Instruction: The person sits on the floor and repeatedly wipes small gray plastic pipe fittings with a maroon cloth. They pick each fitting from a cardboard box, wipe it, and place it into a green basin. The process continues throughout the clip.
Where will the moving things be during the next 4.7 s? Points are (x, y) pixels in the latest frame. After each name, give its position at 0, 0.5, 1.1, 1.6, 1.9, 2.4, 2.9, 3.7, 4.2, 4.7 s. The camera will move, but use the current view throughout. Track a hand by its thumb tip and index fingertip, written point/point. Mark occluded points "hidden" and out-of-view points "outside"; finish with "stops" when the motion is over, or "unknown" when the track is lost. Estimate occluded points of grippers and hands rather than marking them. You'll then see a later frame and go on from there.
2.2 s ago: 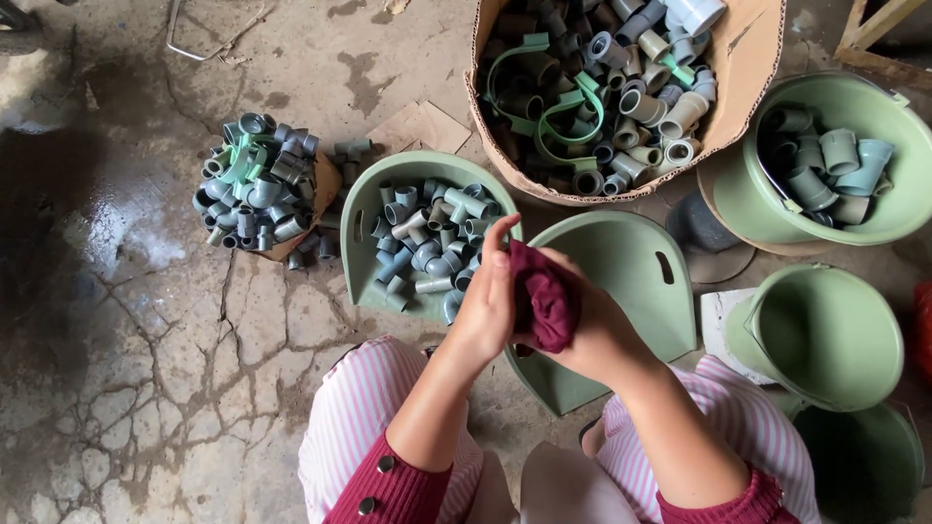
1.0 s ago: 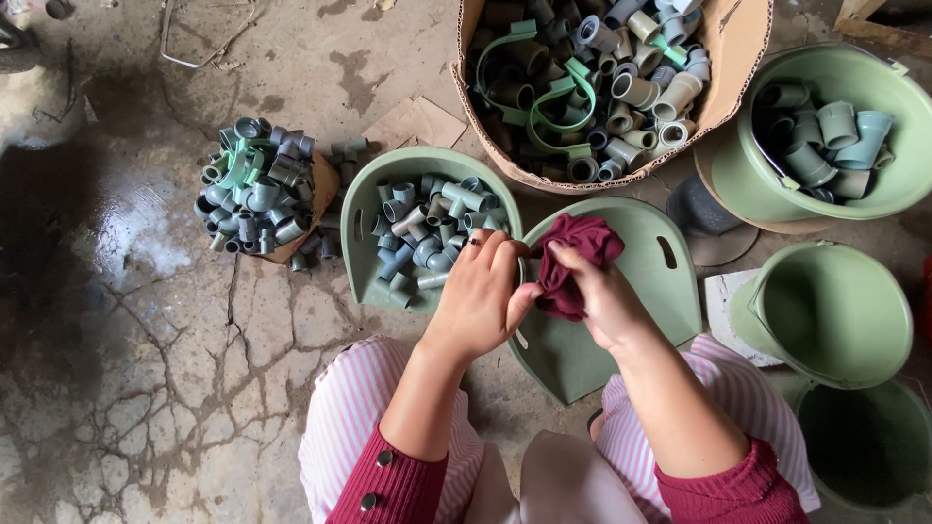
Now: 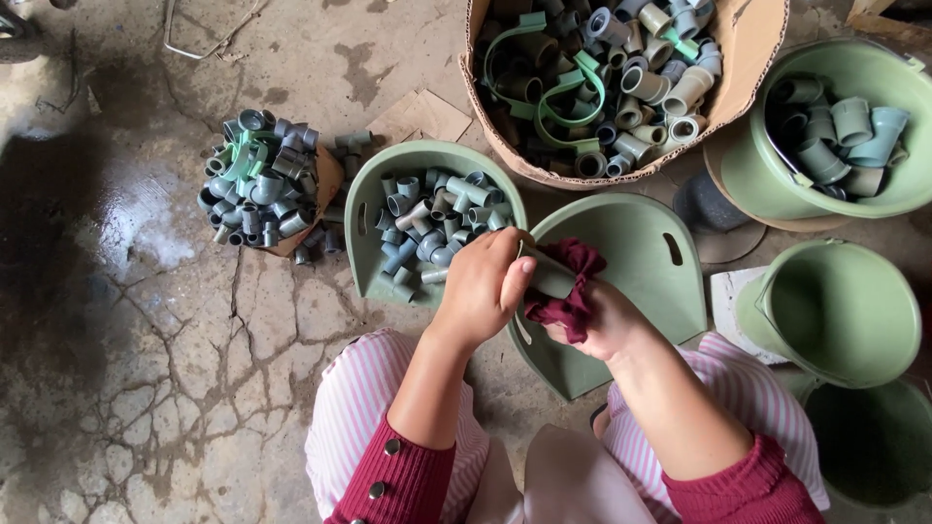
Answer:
maroon cloth: (569, 290) (561, 290) (620, 252) (567, 273) (566, 277) (550, 282) (558, 282) (601, 265) (570, 282) (631, 275)
gray-green pipe coupling: (546, 272) (540, 261) (516, 250) (527, 290) (531, 293) (521, 282) (528, 280) (541, 275) (509, 242) hidden
left hand: (528, 257)/(529, 246) (508, 226)/(542, 224) (500, 217)/(532, 239) (504, 228)/(517, 284) (516, 237)/(525, 310) (482, 225)/(509, 200) (509, 257)/(529, 198) (513, 233)/(549, 188) (479, 211)/(506, 194) (571, 265)/(589, 218)
right hand: (553, 286)/(562, 288) (524, 290)/(527, 295) (601, 231)/(608, 250) (550, 289)/(557, 281) (549, 285)/(562, 292) (523, 308)/(531, 224) (524, 292)/(528, 291) (557, 289)/(563, 253) (525, 290)/(541, 277) (590, 253)/(598, 266)

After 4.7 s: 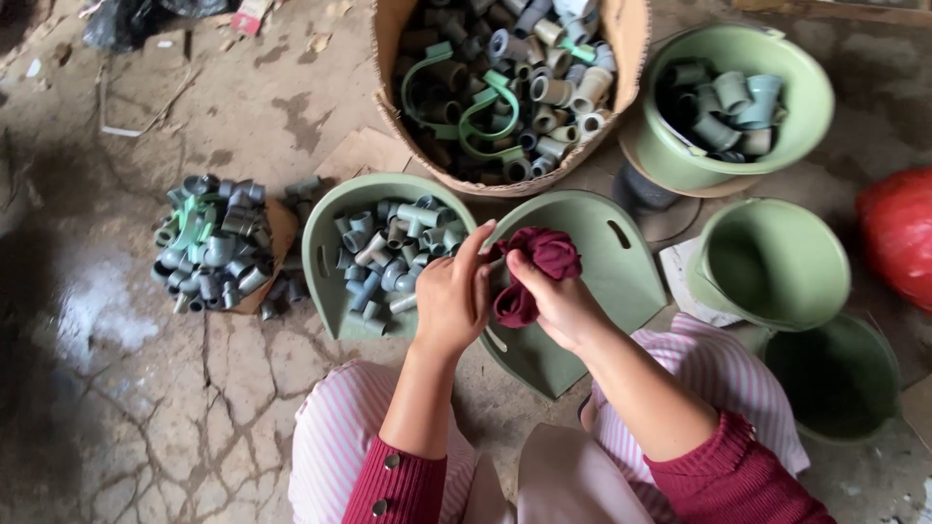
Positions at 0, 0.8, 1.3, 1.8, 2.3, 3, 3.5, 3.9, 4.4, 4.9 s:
maroon cloth: (536, 266) (741, 164) (596, 153) (587, 187) (582, 195) (571, 216) (578, 266) (523, 264) (537, 244) (486, 271)
small beige-gray pipe fitting: hidden hidden hidden hidden hidden (534, 220) (498, 285) (476, 285) (480, 253) (476, 265)
left hand: (482, 268)/(490, 222) (562, 281)/(557, 225) (537, 194)/(549, 185) (521, 129)/(522, 121) (509, 111)/(504, 115) (539, 231)/(539, 237) (470, 278)/(482, 282) (470, 265)/(447, 252) (453, 270)/(472, 254) (443, 253)/(464, 265)
right hand: (496, 253)/(506, 264) (762, 136)/(736, 148) (574, 171)/(578, 187) (584, 196)/(590, 209) (577, 213)/(591, 226) (527, 228)/(539, 215) (567, 236)/(555, 266) (487, 256)/(491, 265) (500, 227)/(506, 242) (448, 299)/(460, 268)

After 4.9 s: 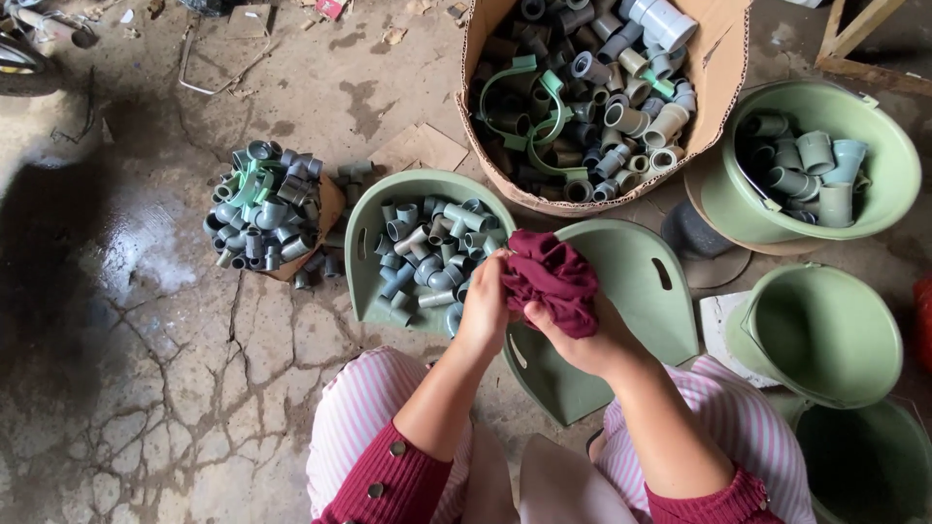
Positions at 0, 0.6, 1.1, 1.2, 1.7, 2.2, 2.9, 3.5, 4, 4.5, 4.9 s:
maroon cloth: (550, 281) (566, 291) (599, 263) (582, 268) (577, 277) (597, 268) (617, 262) (595, 281) (878, 262) (683, 275) (638, 310)
small beige-gray pipe fitting: (536, 273) (528, 285) (518, 286) (520, 288) (537, 258) (537, 262) (529, 276) (557, 269) hidden hidden hidden
left hand: (502, 255)/(520, 271) (514, 257)/(528, 278) (481, 251)/(510, 256) (495, 258)/(512, 260) (534, 260)/(522, 264) (552, 273)/(540, 271) (519, 252)/(546, 245) (537, 273)/(564, 246) (782, 232)/(772, 226) (666, 77)/(657, 75) (620, 102)/(609, 91)
right hand: (510, 300)/(522, 273) (548, 302)/(556, 303) (586, 269)/(578, 265) (543, 262)/(531, 252) (534, 271)/(538, 288) (568, 249)/(562, 259) (567, 266)/(570, 292) (573, 301)/(582, 304) (835, 233)/(854, 238) (670, 284)/(667, 280) (632, 342)/(647, 293)

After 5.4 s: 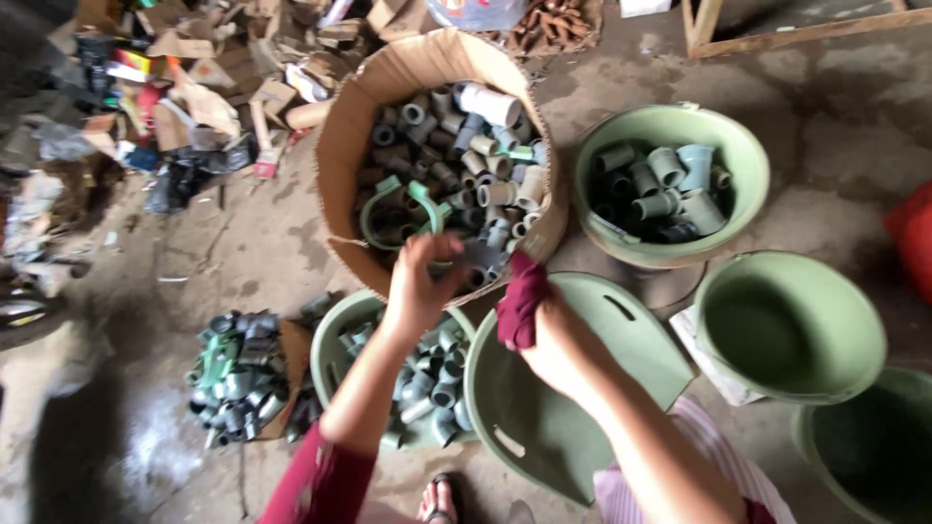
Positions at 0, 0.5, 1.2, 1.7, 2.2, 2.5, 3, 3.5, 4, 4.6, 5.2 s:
maroon cloth: (520, 301) (399, 417) (413, 417) (403, 423) (411, 375) (406, 369) (382, 437) (486, 465) (371, 451) (338, 444) (373, 425)
blue-gray threaded pipe adapter: (475, 255) (446, 317) (394, 427) (405, 406) (383, 387) (384, 395) (355, 424) (364, 421) (371, 419) (373, 474) (410, 412)
left hand: (468, 265)/(461, 247) (395, 403)/(384, 386) (336, 429)/(346, 395) (362, 405)/(365, 381) (359, 410)/(354, 391) (345, 429)/(332, 386) (282, 418)/(306, 420) (326, 485)/(324, 475) (353, 380)/(366, 382) (318, 391)/(388, 364) (379, 377)/(403, 367)
right hand: (493, 326)/(518, 296) (362, 425)/(389, 387) (376, 379)/(403, 399) (382, 375)/(387, 373) (405, 372)/(410, 361) (398, 386)/(391, 371) (374, 451)/(368, 440) (459, 414)/(458, 409) (370, 459)/(364, 455) outside/(360, 433) (361, 478)/(385, 401)

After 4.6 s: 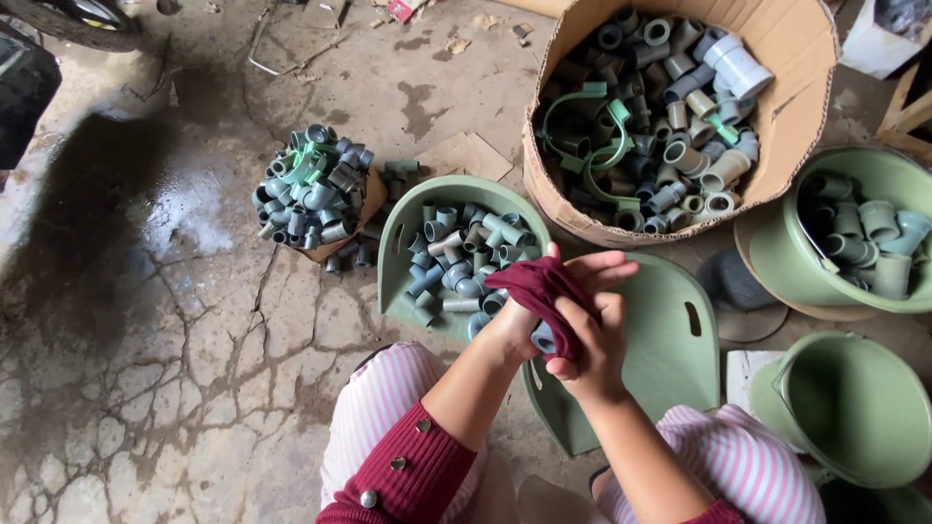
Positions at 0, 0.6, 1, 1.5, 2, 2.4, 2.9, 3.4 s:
maroon cloth: (545, 295) (560, 297) (607, 338) (627, 322) (603, 288) (624, 354) (649, 293) (668, 286)
blue-gray threaded pipe adapter: (545, 336) (568, 305) (606, 286) (582, 293) (573, 282) (601, 294) (585, 249) (639, 304)
left hand: (555, 240)/(621, 252) (558, 260)/(582, 264) (607, 309)/(597, 281) (591, 286)/(578, 274) (564, 253)/(569, 271) (598, 276)/(579, 305) (597, 273)/(573, 227) (652, 321)/(653, 279)
right hand: (553, 381)/(560, 296) (537, 334)/(571, 284) (638, 272)/(603, 296) (656, 260)/(639, 294) (593, 307)/(608, 281) (611, 303)/(599, 291) (680, 278)/(670, 242) (674, 293)/(673, 261)

